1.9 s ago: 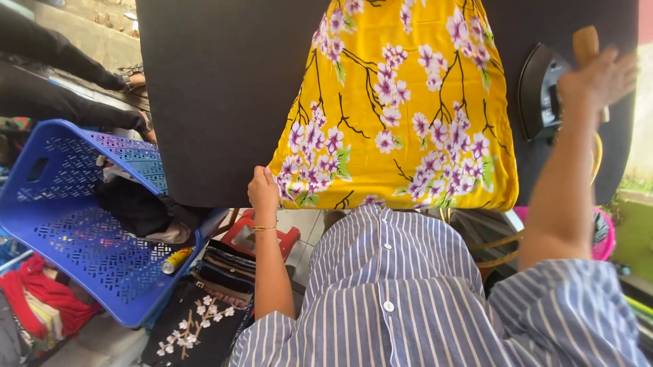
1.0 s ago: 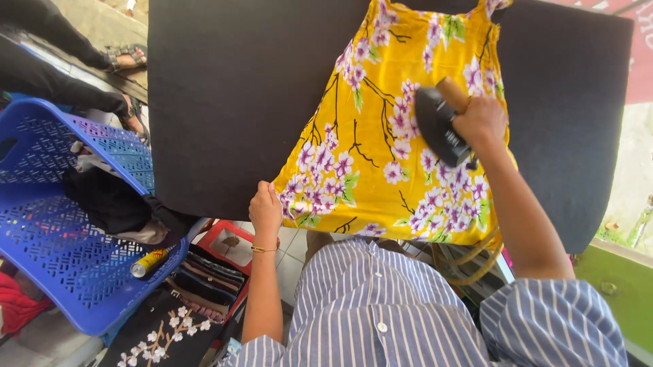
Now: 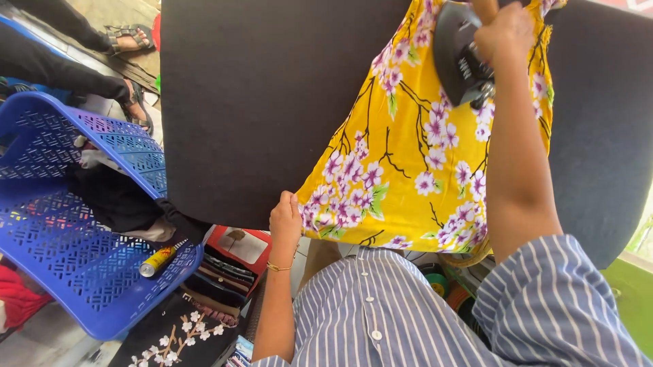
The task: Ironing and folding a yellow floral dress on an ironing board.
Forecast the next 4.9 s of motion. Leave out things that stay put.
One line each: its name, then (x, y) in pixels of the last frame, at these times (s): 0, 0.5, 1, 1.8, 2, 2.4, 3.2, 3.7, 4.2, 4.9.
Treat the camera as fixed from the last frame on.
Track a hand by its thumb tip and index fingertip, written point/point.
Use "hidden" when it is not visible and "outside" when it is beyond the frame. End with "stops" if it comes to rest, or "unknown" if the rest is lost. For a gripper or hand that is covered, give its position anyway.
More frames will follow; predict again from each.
yellow floral dress: (431, 138) (436, 137) (445, 148) (442, 152) (441, 159) (443, 160) (429, 154) (429, 154) (424, 148) (440, 139)
black steam iron with wooden handle: (467, 51) (434, 54) (373, 167) (347, 194) (343, 212) (357, 239) (499, 232) (544, 201) (581, 81) outside
left hand: (295, 197)/(294, 204) (297, 195)/(301, 200) (292, 197)/(293, 207) (296, 228)/(291, 235) (288, 231)/(282, 233) (293, 234)/(289, 237) (344, 207)/(338, 180) (368, 116)/(371, 104) (408, 38)/(391, 39) (389, 68)/(372, 68)
right hand: (484, 42)/(503, 20) (441, 34)/(448, 20) (377, 162)/(385, 151) (346, 180)/(346, 175) (334, 203)/(336, 201) (353, 220)/(353, 214) (497, 227)/(502, 225) (539, 197)/(542, 192) (551, 76)/(559, 70) (632, 120)/outside

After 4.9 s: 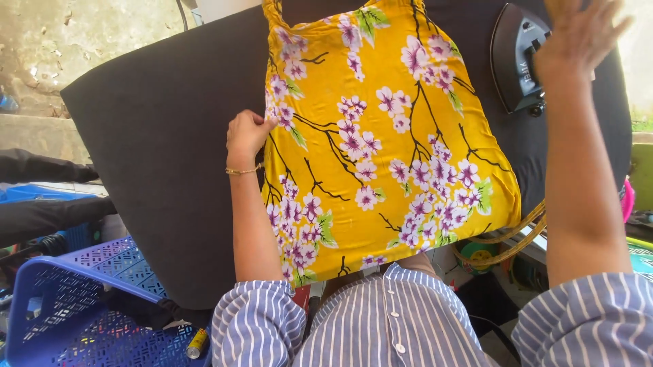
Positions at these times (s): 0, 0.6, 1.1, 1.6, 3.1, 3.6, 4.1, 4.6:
yellow floral dress: (367, 148) (353, 145) (367, 158) (363, 168) (366, 186) (358, 163) (357, 166) (350, 174)
black steam iron with wooden handle: (525, 59) (525, 59) (525, 59) (525, 59) (525, 59) (525, 59) (532, 131) (286, 247)
left hand: (275, 117)/(263, 124) (225, 85)/(222, 96) (244, 192)/(226, 181) (180, 168)/(177, 171) (218, 292)/(219, 283) (222, 296)/(219, 289) (209, 208)/(209, 207) (198, 178)/(199, 182)
right hand: (546, 46)/outside (457, 35)/(462, 29) (505, 114)/(511, 109) (538, 112)/(546, 107) (556, 193)/(532, 158) unknown

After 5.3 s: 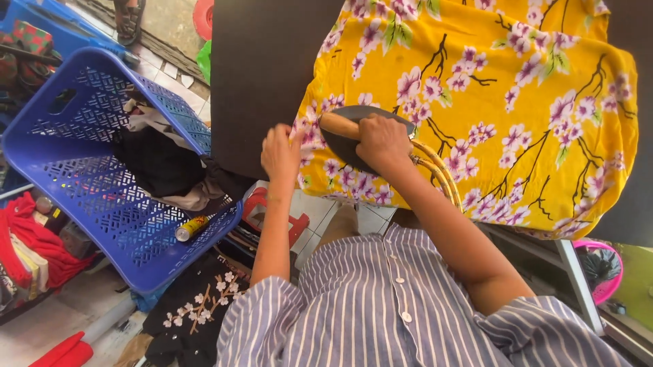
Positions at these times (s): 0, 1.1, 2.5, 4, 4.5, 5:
yellow floral dress: (469, 107) (473, 121) (470, 120) (470, 117) (455, 99) (465, 106)
black steam iron with wooden handle: (365, 135) (389, 171) (596, 152) outside stops
left hand: (303, 132)/(290, 134) (269, 168)/(271, 173) (345, 127)/(331, 102) (305, 40)/(305, 39) outside (425, 184)/(425, 180)
right hand: (366, 145)/(368, 139) (385, 180)/(385, 179) (567, 172)/(563, 166) outside outside (645, 175)/(642, 178)

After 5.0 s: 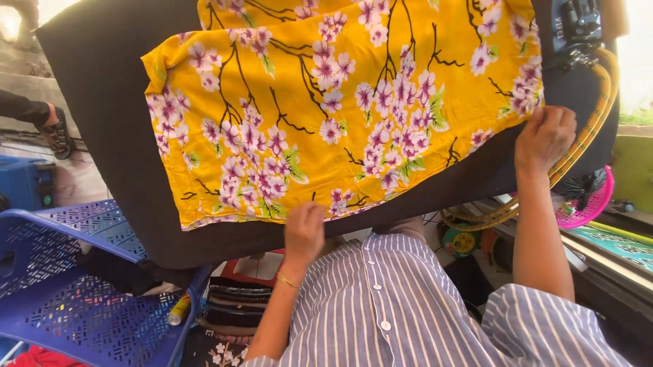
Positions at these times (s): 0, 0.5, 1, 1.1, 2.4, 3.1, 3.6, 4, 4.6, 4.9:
yellow floral dress: (342, 107) (341, 99) (330, 94) (330, 94) (343, 89) (334, 96) (332, 103) (333, 101) (336, 102) (332, 106)
black steam iron with wooden handle: (576, 29) (536, 51) (499, 72) (406, 128) (281, 173) (388, 182) (543, 84) (454, 137) (573, 26) (562, 24)
left hand: (323, 209)/(321, 205) (371, 211)/(374, 206) (186, 215)/(174, 214) (178, 211)/(169, 217) (172, 208)/(176, 212) (170, 208)/(175, 210) (167, 216)/(172, 217) (163, 214)/(169, 215) (181, 203)/(185, 199) (136, 273)/(139, 262)

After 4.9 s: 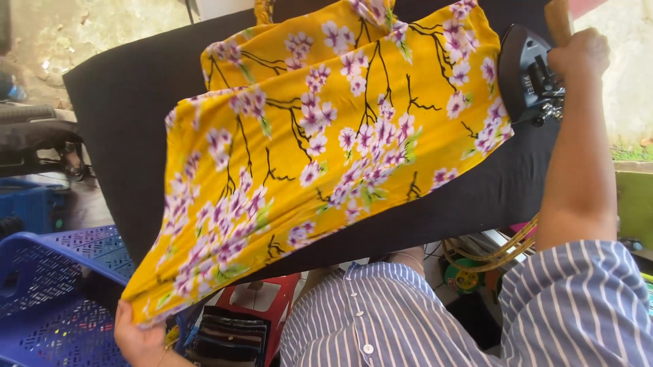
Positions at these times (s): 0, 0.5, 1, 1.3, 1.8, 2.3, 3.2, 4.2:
yellow floral dress: (321, 143) (312, 161) (345, 193) (345, 172) (343, 162) (335, 147) (338, 150) (330, 174)
black steam iron with wooden handle: (533, 71) (518, 74) stops
left hand: (126, 300)/(130, 289) (162, 279)/(144, 276) (240, 315)/(235, 318) (233, 251)/(225, 244) (260, 178)/(256, 179) (407, 35)/(396, 32) (383, 31)/(376, 15) (347, 246)/(342, 243)
right hand: (557, 57)/(576, 48) (430, 114)/(453, 106) (476, 290)/(488, 293) (478, 247)/(489, 246) (470, 213)/(480, 213) (476, 211)/(479, 214) (358, 258)/(359, 242) (413, 224)/(420, 221)

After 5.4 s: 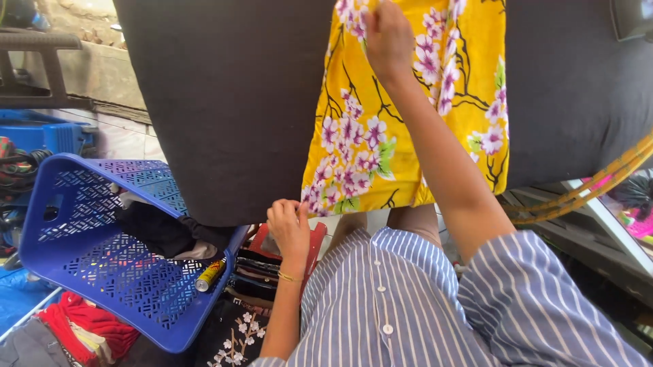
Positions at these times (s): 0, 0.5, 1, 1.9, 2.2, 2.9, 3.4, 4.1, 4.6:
yellow floral dress: (413, 107) (424, 107) (426, 115) (433, 122) (433, 121) (430, 121) (435, 123) (428, 124) (437, 126)
left hand: (305, 203)/(298, 209) (399, 217)/(395, 216) (437, 205)/(454, 188) (422, 161)/(433, 139) (420, 129)/(438, 120) (440, 115)/(434, 81) (447, 37)/(426, 48) (409, 230)/(400, 214) (403, 214)/(398, 196)
right hand: (365, 20)/(373, 27) outside unknown

